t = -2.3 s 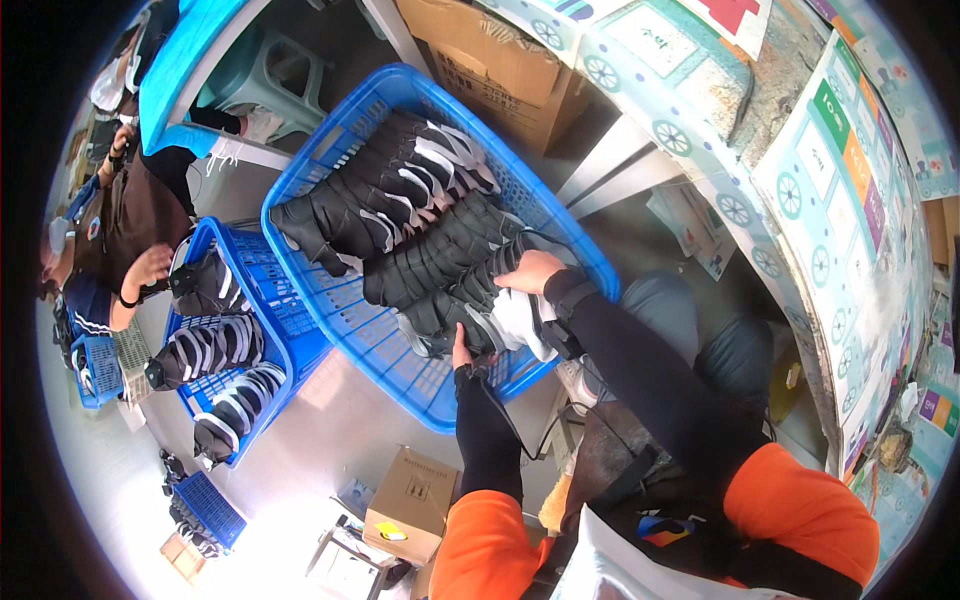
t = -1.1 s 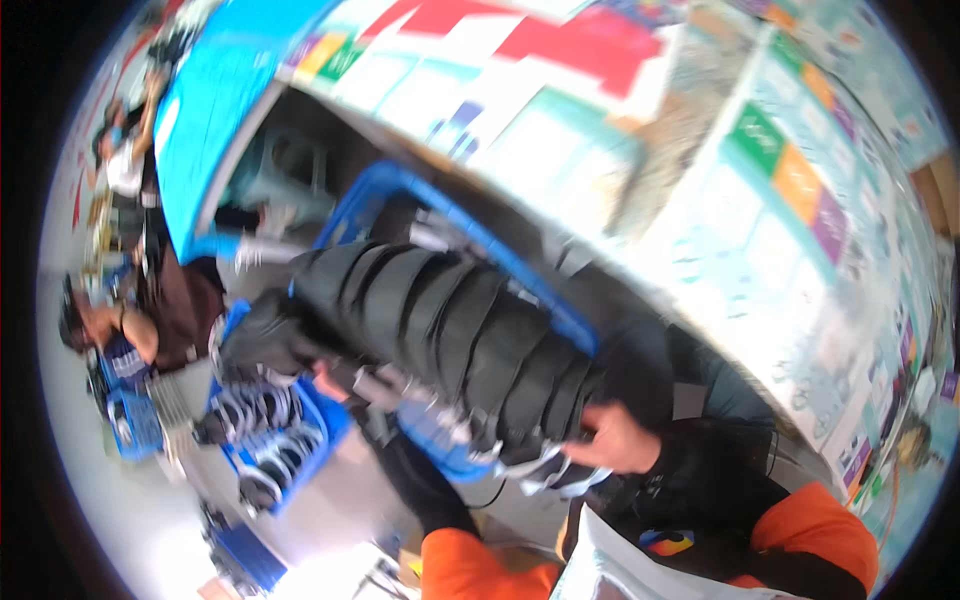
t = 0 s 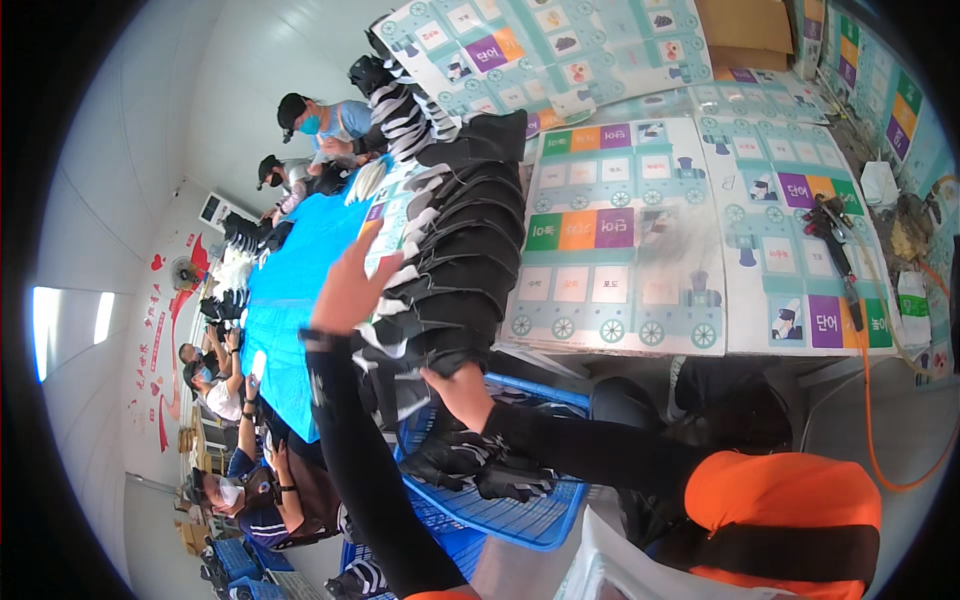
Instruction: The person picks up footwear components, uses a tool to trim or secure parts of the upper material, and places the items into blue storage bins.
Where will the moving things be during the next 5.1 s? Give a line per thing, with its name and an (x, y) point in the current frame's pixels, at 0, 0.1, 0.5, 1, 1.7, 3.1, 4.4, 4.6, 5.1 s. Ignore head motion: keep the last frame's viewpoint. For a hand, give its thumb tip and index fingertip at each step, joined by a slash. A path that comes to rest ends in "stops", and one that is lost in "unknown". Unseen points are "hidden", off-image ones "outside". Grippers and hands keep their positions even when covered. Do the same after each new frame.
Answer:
stack of black shoe uppers: (462, 247) (457, 252) (544, 219) stops
black shoe upper with grey lining: hidden hidden (419, 370) (420, 398) (580, 448) (618, 451) (640, 228) (665, 221) (680, 225)
black and red spray gun with hoses: (830, 237) (830, 237) (830, 237) (830, 237) (830, 237) (830, 237) (830, 237) (830, 237) (818, 205)
left hand: (398, 259)/(377, 223) (389, 318)/(364, 276) (412, 389)/(393, 365) (385, 415)/(379, 398) (553, 454)/(524, 422) (567, 451)/(578, 459) (607, 198)/(574, 203) (615, 197)/(595, 184) (662, 198)/(654, 188)
right hand: (421, 373)/(425, 364) (410, 361)/(416, 349) (441, 408)/(437, 394) (441, 343)/(421, 333) (598, 411)/(578, 396) (618, 403)/(617, 407) (689, 270)/(690, 249) (751, 237)/(758, 219) (816, 233)/(829, 210)

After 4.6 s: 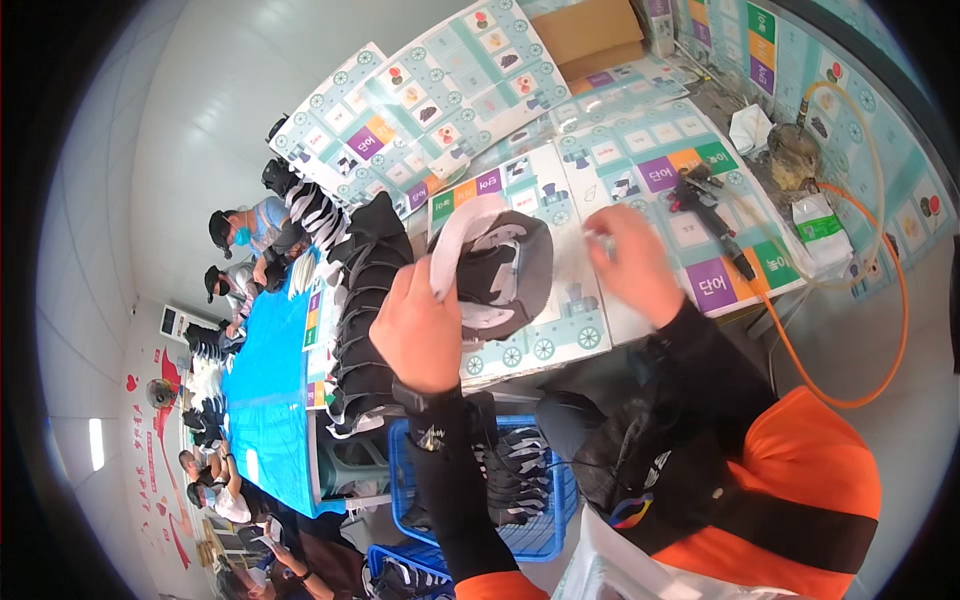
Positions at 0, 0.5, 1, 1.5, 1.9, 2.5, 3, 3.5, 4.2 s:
black shoe upper with grey lining: (490, 270) (532, 254) (526, 264) (538, 264) (537, 266) (537, 267) (539, 259) (541, 258) (359, 302)
black and red spray gun with hoses: (705, 207) (688, 178) (611, 259) (580, 277) (574, 284) (570, 296) (583, 268) (590, 268) (709, 190)
left hand: (445, 268)/(428, 263) (506, 242)/(497, 237) (493, 251)/(492, 248) (518, 249)/(506, 245) (514, 248)/(500, 246) (511, 251)/(498, 245) (515, 244)/(499, 242) (518, 248)/(503, 246) (294, 371)/(283, 359)
right hand: (594, 245)/(595, 228) (695, 204)/(702, 178) (625, 278)/(614, 263) (594, 297)/(585, 290) (598, 295)/(590, 295) (596, 310)/(592, 310) (604, 279)/(600, 277) (609, 280)/(601, 273) (724, 207)/(721, 193)

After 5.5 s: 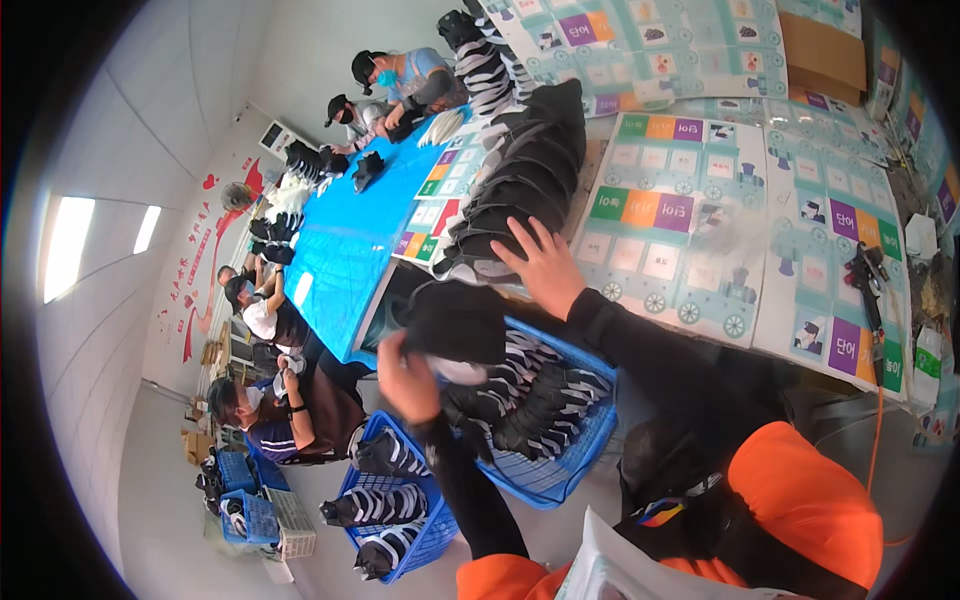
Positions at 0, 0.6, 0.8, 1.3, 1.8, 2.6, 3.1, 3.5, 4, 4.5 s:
black shoe upper with grey lining: (453, 327) (628, 428) (629, 431) (616, 440) (589, 340) (699, 208) (696, 208) (690, 207) (695, 210) (707, 213)
black and red spray gun with hoses: (866, 282) (866, 282) (866, 282) (866, 282) (866, 282) (850, 258) (763, 251) (751, 253) (751, 243) (761, 254)
left hand: (413, 350)/(406, 335) (589, 413)/(585, 401) (586, 407)/(583, 404) (561, 407)/(576, 408) (531, 419)/(489, 374) (721, 159)/(698, 130) (714, 156)/(684, 157) (716, 155)/(692, 149) (712, 166)/(689, 160) (707, 170)/(682, 166)
right hand: (526, 269)/(498, 243) (636, 386)/(638, 379) (644, 382)/(649, 379) (625, 388)/(622, 377) (674, 292)/(675, 265) (845, 279)/(858, 266) (761, 280)/(760, 279) (764, 278)/(759, 280) (757, 270)/(754, 267) (747, 273)/(744, 269)

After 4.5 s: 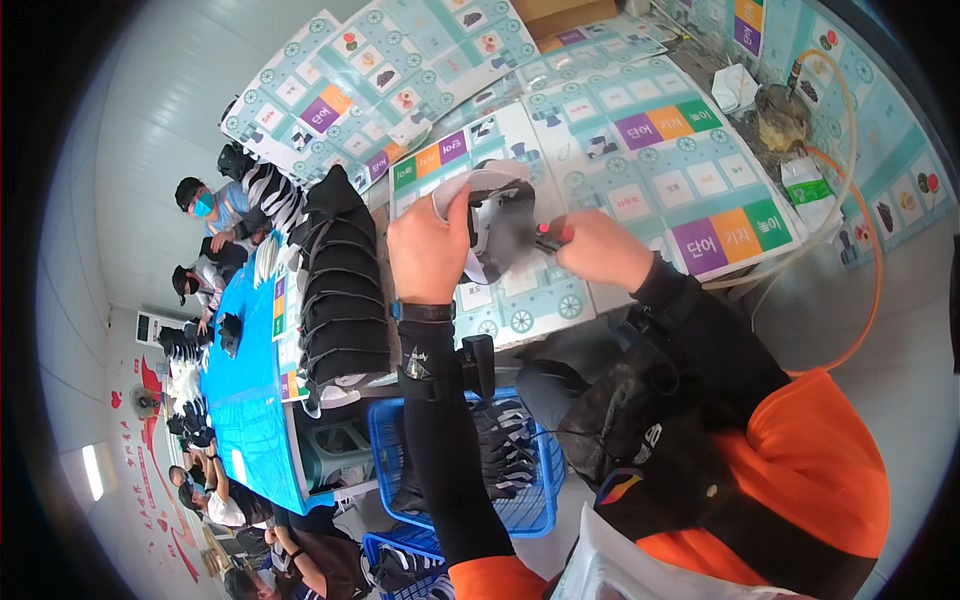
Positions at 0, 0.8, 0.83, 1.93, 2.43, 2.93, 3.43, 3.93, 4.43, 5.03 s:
black shoe upper with grey lining: (497, 220) (490, 224) (490, 224) (216, 449) (244, 388) stops
black shoe upper with grey lining: hidden hidden hidden (345, 367) (349, 363) (363, 444) (552, 428) (563, 425) (529, 421) (461, 240)
black and red spray gun with hoses: (549, 235) (554, 217) (558, 213) (680, 162) stops
left hand: (446, 202)/(427, 210) (464, 194)/(443, 203) (465, 192)/(445, 204) (237, 482)/(251, 476) (335, 385)/(324, 365) (331, 489)/(318, 480) (509, 462)/(492, 450) (496, 453)/(500, 451) (457, 469)/(439, 444) (408, 251)/(399, 233)
right hand: (549, 259)/(546, 257) (576, 234)/(569, 233) (577, 230)/(571, 229) (629, 194)/(615, 169) (406, 375)/(386, 366) (392, 388)/(368, 355) (519, 412)/(512, 407) (516, 392)/(523, 394) (494, 393)/(463, 388) (643, 169)/(648, 142)

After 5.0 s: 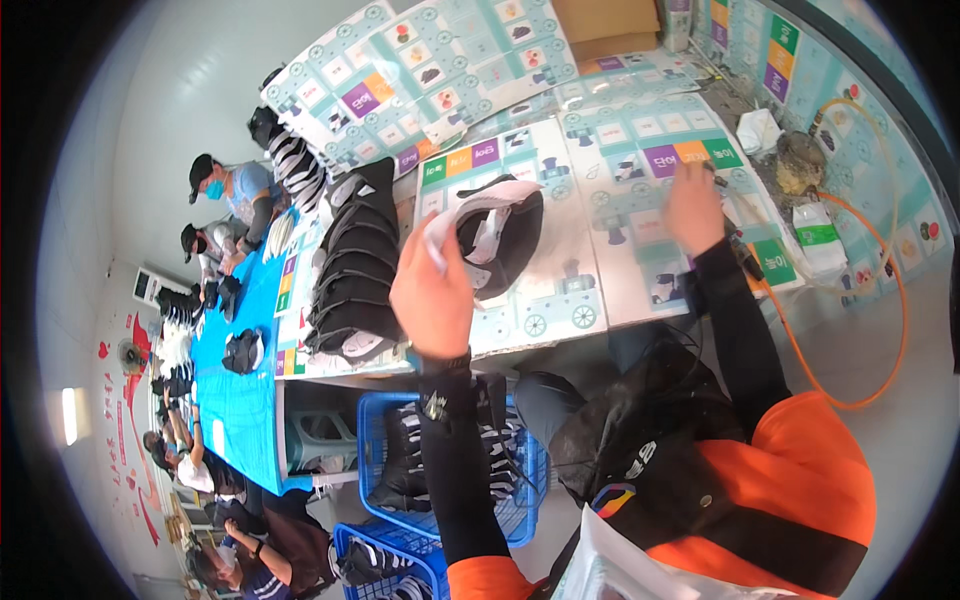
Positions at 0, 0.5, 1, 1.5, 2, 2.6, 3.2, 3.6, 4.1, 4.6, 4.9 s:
black shoe upper with grey lining: (492, 237) (516, 233) (513, 236) (511, 245) (507, 242) (517, 241) (518, 238) (390, 305) (224, 385) (221, 425) (221, 425)
black and red spray gun with hoses: (717, 195) (665, 192) (580, 253) (569, 247) (567, 259) (585, 239) (572, 273) (699, 178) (705, 193) stops
left hand: (451, 234)/(445, 216) (497, 198)/(478, 207) (494, 203)/(483, 202) (485, 227)/(476, 215) (482, 216)/(472, 209) (496, 210)/(482, 211) (494, 208)/(481, 213) (289, 372)/(301, 368) (276, 412)/(272, 407) (353, 367)/(328, 351) (342, 334)/(341, 319)
right hand: (671, 196)/(678, 171) (669, 210)/(670, 202) (593, 274)/(591, 269) (581, 264)/(578, 258) (588, 278)/(581, 274) (597, 247)/(596, 249) (593, 286)/(587, 282) (706, 196)/(698, 169) (658, 229)/(645, 205) (577, 302)/(560, 286) (538, 347)/(520, 336)

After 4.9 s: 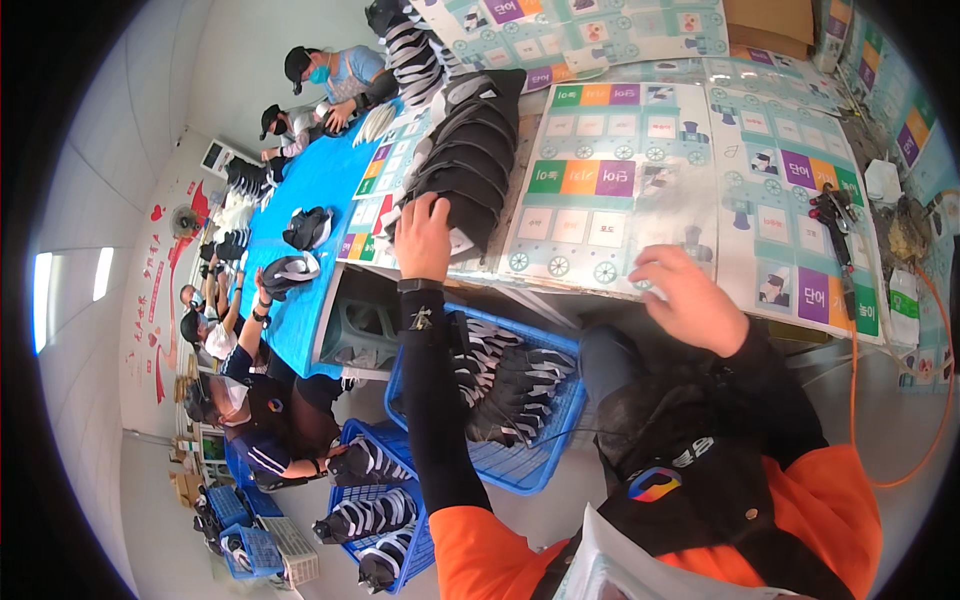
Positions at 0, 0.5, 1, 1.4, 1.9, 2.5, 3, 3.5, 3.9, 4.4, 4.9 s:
black shoe upper with grey lining: (458, 222) (491, 279) (460, 345) (536, 406) (622, 389) (622, 382) (600, 360) (581, 233) (650, 115) (653, 112) (654, 123)
black shoe upper with grey lining: hidden hidden (476, 251) (466, 225) stops
black and red spray gun with hoses: (833, 222) (833, 222) (833, 222) (833, 222) (833, 222) (833, 222) (833, 222) (828, 205) (825, 195) stops
left hand: (440, 221)/(444, 206) (434, 280)/(430, 263) (407, 366)/(392, 362) (482, 418)/(471, 407) (577, 371)/(572, 360) (565, 358)/(573, 368) (526, 421)/(492, 368) (543, 277)/(529, 248) (637, 141)/(625, 138) (643, 150)/(627, 149) (639, 158)/(621, 160)
right hand: (652, 299)/(639, 280) (535, 310)/(541, 284) (523, 233)/(519, 211) (513, 227)/(522, 204) (623, 342)/(620, 337) (619, 324)/(621, 337) (630, 315)/(600, 285) (696, 220)/(693, 188) (823, 201)/(828, 179) (823, 204)/(841, 196) (825, 203)/(831, 195)

